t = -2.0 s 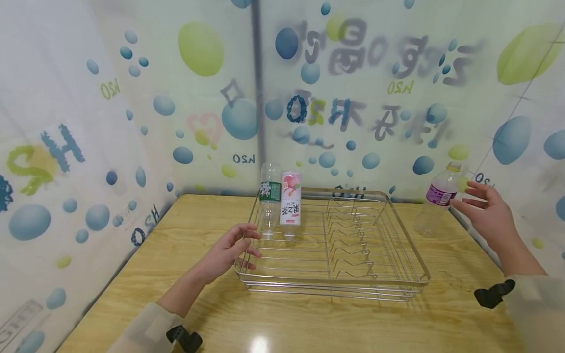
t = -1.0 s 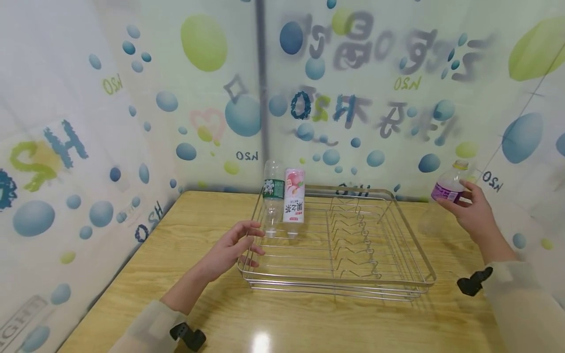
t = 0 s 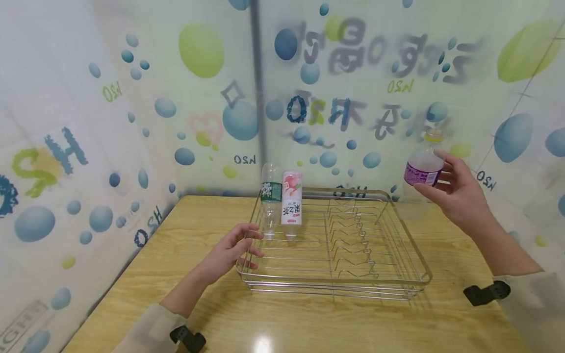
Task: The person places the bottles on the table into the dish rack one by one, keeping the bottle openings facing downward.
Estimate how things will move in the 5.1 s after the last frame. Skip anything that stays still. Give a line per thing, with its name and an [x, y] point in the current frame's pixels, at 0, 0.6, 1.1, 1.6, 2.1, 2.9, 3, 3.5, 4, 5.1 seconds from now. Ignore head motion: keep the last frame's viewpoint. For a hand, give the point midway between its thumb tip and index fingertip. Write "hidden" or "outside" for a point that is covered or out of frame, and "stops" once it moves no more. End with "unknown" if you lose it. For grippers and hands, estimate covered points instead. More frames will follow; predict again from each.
clear plastic bottle with purple label: [420, 182] [380, 198] [363, 206] [346, 218] [342, 228] [325, 223] [325, 223] [324, 224] [323, 228] [315, 208]
left hand: [251, 234] [251, 233] [262, 217] [304, 216] [312, 218] [285, 220] [284, 221] [284, 227] [304, 232] [301, 217]
right hand: [421, 169] [376, 188] [351, 199] [333, 216] [327, 227] [349, 224] [350, 225] [353, 219] [349, 219] [336, 190]

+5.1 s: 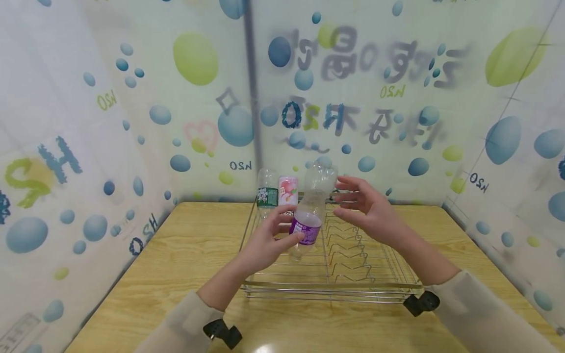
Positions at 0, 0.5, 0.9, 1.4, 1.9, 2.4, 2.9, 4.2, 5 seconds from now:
clear plastic bottle with purple label: [311, 212] [315, 214] [315, 214] [318, 214] [321, 214] [321, 214] [320, 207] [304, 178] [307, 194]
left hand: [297, 221] [302, 221] [302, 222] [295, 224] [253, 225] [241, 242] [247, 245] stops
right hand: [331, 194] [315, 207] [312, 209] [314, 208] [319, 207] [319, 207] [318, 198] [302, 167] [303, 183]

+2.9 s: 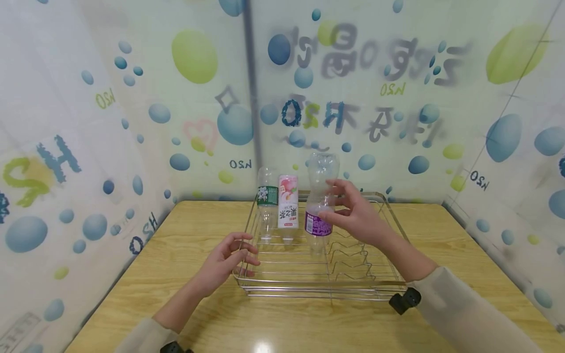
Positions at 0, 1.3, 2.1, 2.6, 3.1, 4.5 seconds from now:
clear plastic bottle with purple label: [320, 206] [304, 177] [307, 193] [309, 197] stops
right hand: [318, 197] [302, 166] [304, 182] [307, 186] stops

